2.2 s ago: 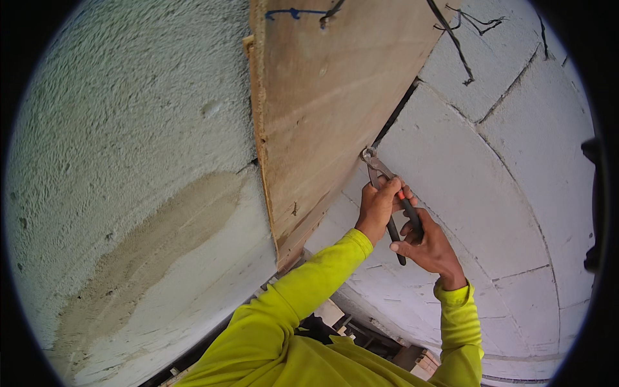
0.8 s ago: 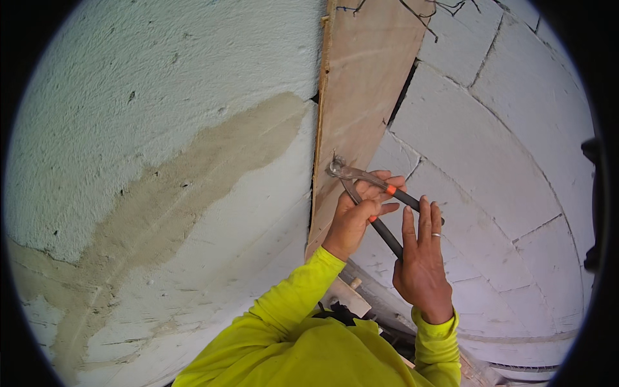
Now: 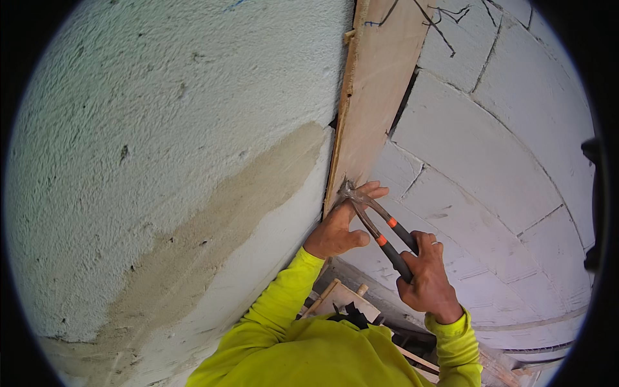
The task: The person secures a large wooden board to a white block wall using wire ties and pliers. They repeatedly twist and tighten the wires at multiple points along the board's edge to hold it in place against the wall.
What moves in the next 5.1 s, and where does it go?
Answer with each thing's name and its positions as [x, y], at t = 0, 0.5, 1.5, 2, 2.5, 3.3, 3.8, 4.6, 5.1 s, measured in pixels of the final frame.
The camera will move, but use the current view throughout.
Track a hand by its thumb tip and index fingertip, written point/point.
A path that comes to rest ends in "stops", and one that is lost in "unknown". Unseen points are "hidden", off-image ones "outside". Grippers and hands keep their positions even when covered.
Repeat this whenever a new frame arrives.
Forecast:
pincer pliers with black and orange handles: [377, 223] [374, 226] [356, 239] [363, 238] [400, 246] [321, 194] [365, 155] [373, 112] [380, 154]
twisted tie wire with long ends: [399, 3] [399, 3] [399, 3] [399, 3] [399, 3] [399, 3] [399, 3] [390, 7] [399, 26]
short tie wire: [345, 184] [344, 184] [336, 187] [334, 183] [328, 178] hidden hidden hidden hidden
left hand: [367, 236]/[374, 182] [358, 235]/[366, 170] [325, 222]/[362, 169] [326, 222]/[362, 170] [364, 223]/[366, 212] [293, 159]/[334, 157] [342, 156]/[347, 125] [401, 107]/[410, 107] [415, 123]/[415, 122]
right hand: [404, 280]/[399, 264] [389, 279]/[383, 273] [376, 306]/[372, 298] [393, 310]/[379, 303] [421, 300]/[402, 269] [455, 202]/[474, 142] [421, 212]/[449, 159] [430, 18]/[429, 4] [402, 9]/[450, 39]

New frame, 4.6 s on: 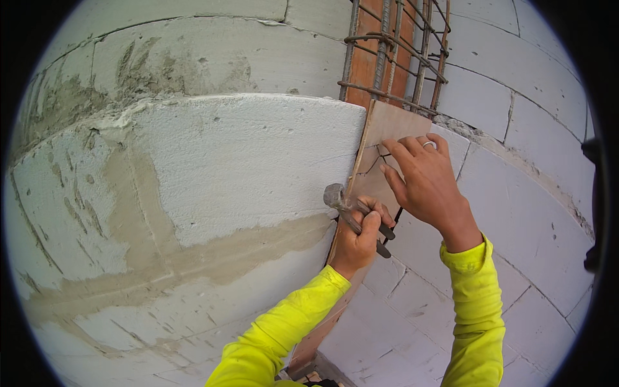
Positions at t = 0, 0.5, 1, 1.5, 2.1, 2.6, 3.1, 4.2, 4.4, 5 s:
pincer pliers with black and orange handles: [358, 216] [358, 238] [362, 226] [357, 223] [411, 212] [421, 193] [426, 184] [413, 208] [382, 214] [411, 206]
twisted tie wire with long ends: [381, 157] [393, 168] [395, 159] [388, 159] [387, 156] [387, 156] [386, 150] [374, 170] [367, 173] [371, 169]
left hand: [373, 215]/[379, 215] [378, 223]/[379, 223] [377, 228]/[384, 226] [373, 227]/[380, 226] [428, 220]/[438, 208] [430, 192]/[446, 178] [431, 183]/[449, 177] [409, 201]/[412, 188] [395, 221]/[395, 201] [425, 195]/[425, 200]
right hand: [394, 165]/[396, 157] [385, 159]/[409, 175] [412, 152]/[413, 143] [391, 166]/[391, 154] [433, 267]/[432, 243] [460, 244]/[449, 204] [465, 224]/[456, 202] [443, 267]/[433, 229] [382, 265]/[385, 234] [436, 261]/[449, 211]

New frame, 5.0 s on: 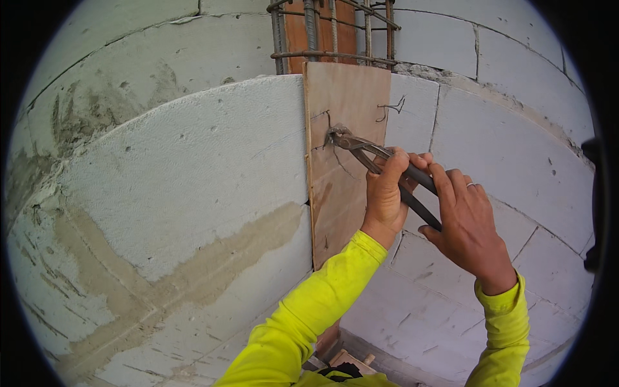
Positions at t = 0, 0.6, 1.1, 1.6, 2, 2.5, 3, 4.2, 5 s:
pincer pliers with black and orange handles: [387, 169] [390, 113] [389, 154] [353, 192] [391, 150] [383, 160] [389, 136] [366, 182] [353, 189]
twisted tie wire with long ends: [333, 138] [335, 131] [338, 124] [333, 136] [329, 135] [325, 136] [323, 130] [324, 136] [330, 147]
left hand: [400, 154]/[401, 159] [396, 92]/[420, 95] [411, 143]/[410, 137] [360, 176]/[383, 175] [388, 128]/[409, 131] [395, 162]/[405, 139] [400, 140]/[409, 108] [316, 240]/[321, 230] [311, 232]/[320, 219]
right hand: [430, 223]/[432, 166] [442, 98]/[415, 64] [441, 192]/[430, 174] [361, 250]/[351, 239] [439, 183]/[435, 139] [430, 199]/[426, 147] [449, 155]/[428, 104] [382, 231]/[377, 231] [362, 230]/[350, 222]

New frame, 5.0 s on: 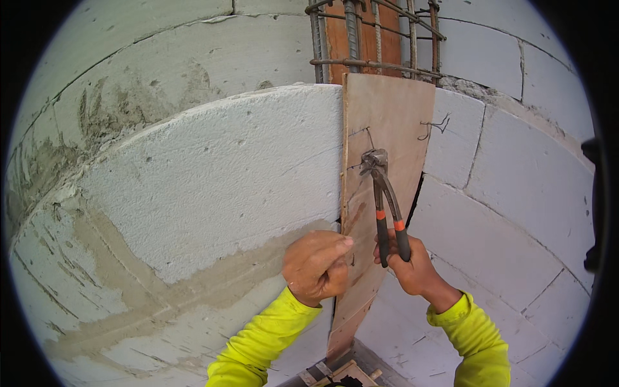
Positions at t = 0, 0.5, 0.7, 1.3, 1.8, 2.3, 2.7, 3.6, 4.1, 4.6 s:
pincer pliers with black and orange handles: [387, 208] [426, 195] [435, 185] [442, 177] [445, 174] [436, 179] [437, 186] [446, 156] [442, 161] [449, 158]
twisted tie wire with long ends: [368, 161] [389, 146] [386, 141] [379, 154] [386, 153] [377, 153] [368, 153] [375, 132] [381, 127] [381, 127]
left hand: [337, 252]/[348, 241] [443, 206]/[450, 196] [442, 197]/[438, 193] [465, 176]/[473, 167] [455, 181]/[461, 166] [452, 189]/[465, 178] [476, 199]/[481, 185] [471, 157]/[474, 142] [462, 183]/[465, 173] [472, 166]/[480, 155]
right hand: [391, 253]/[379, 243] [454, 238]/[438, 246] [453, 245]/[459, 196] [481, 230]/[483, 169] [496, 208]/[486, 161] [476, 223]/[472, 186] [479, 247]/[468, 233] [497, 173]/[484, 141] [487, 219]/[486, 193] [485, 190]/[493, 142]

